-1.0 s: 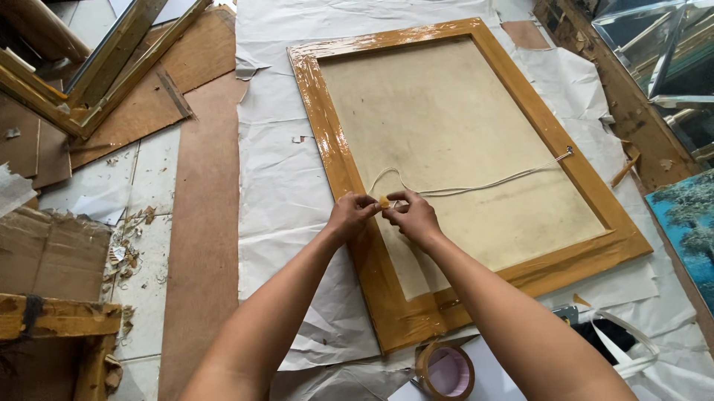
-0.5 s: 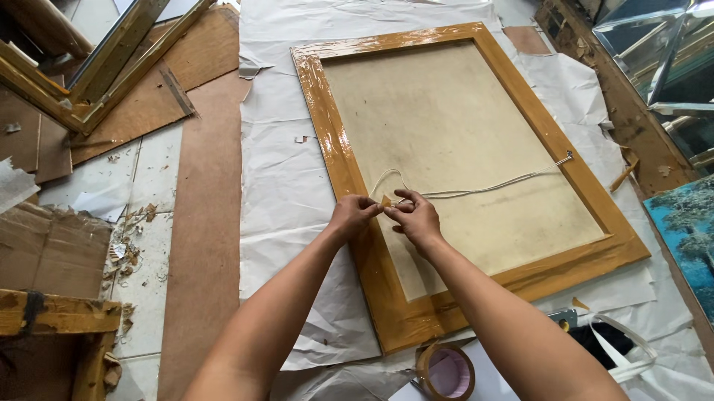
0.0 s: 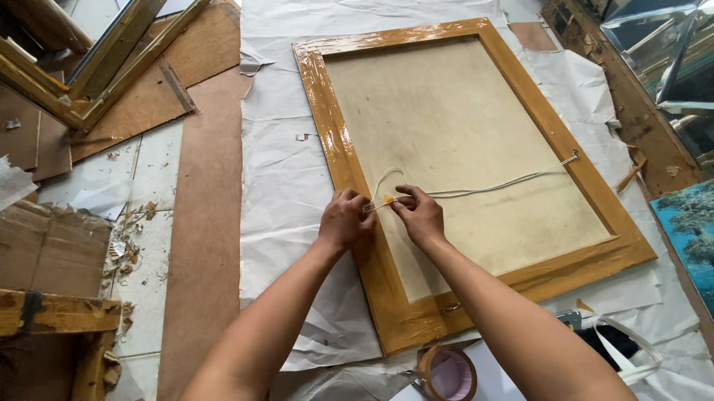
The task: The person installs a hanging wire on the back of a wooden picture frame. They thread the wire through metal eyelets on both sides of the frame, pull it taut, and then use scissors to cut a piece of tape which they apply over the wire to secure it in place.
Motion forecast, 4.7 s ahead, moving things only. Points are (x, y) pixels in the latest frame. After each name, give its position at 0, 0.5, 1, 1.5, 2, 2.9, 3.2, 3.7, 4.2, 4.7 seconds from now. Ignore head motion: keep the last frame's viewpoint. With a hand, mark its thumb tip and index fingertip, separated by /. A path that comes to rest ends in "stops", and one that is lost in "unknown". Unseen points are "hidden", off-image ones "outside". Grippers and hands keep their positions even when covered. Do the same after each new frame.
left hand: (372, 212)/(370, 208) (377, 203)/(377, 200) (378, 206)/(381, 201) (381, 208)/(382, 206) (380, 209)/(380, 198) (385, 206)/(385, 199) (384, 208)/(385, 200) (388, 208)/(388, 201) (388, 211)/(386, 204) (373, 219)/(380, 205)
right hand: (393, 206)/(396, 188) (391, 215)/(394, 178) (411, 194)/(411, 196) (410, 208)/(400, 188) (397, 207)/(396, 207) (398, 205)/(398, 201) (393, 209)/(393, 205) (406, 210)/(394, 193) (391, 204)/(388, 200) (393, 207)/(395, 195)

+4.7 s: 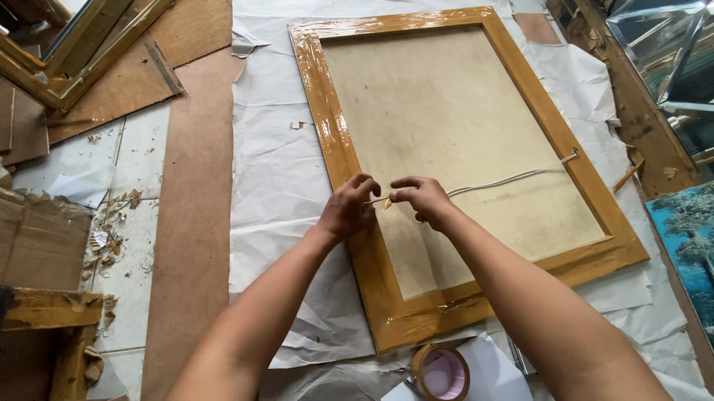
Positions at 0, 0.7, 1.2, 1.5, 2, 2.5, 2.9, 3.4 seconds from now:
left hand: (369, 209)/(378, 195) (384, 182)/(378, 184) (378, 192)/(383, 189) (384, 199)/(387, 198) (382, 213)/(385, 201) (385, 182)/(388, 190) (383, 200)/(384, 200) (391, 219)/(386, 211)
right hand: (391, 197)/(393, 185) (392, 193)/(394, 172) (393, 193)/(397, 175) (395, 197)/(396, 180) (394, 193)/(393, 175) (395, 194)/(393, 175) (397, 195)/(395, 176) (418, 217)/(414, 204)

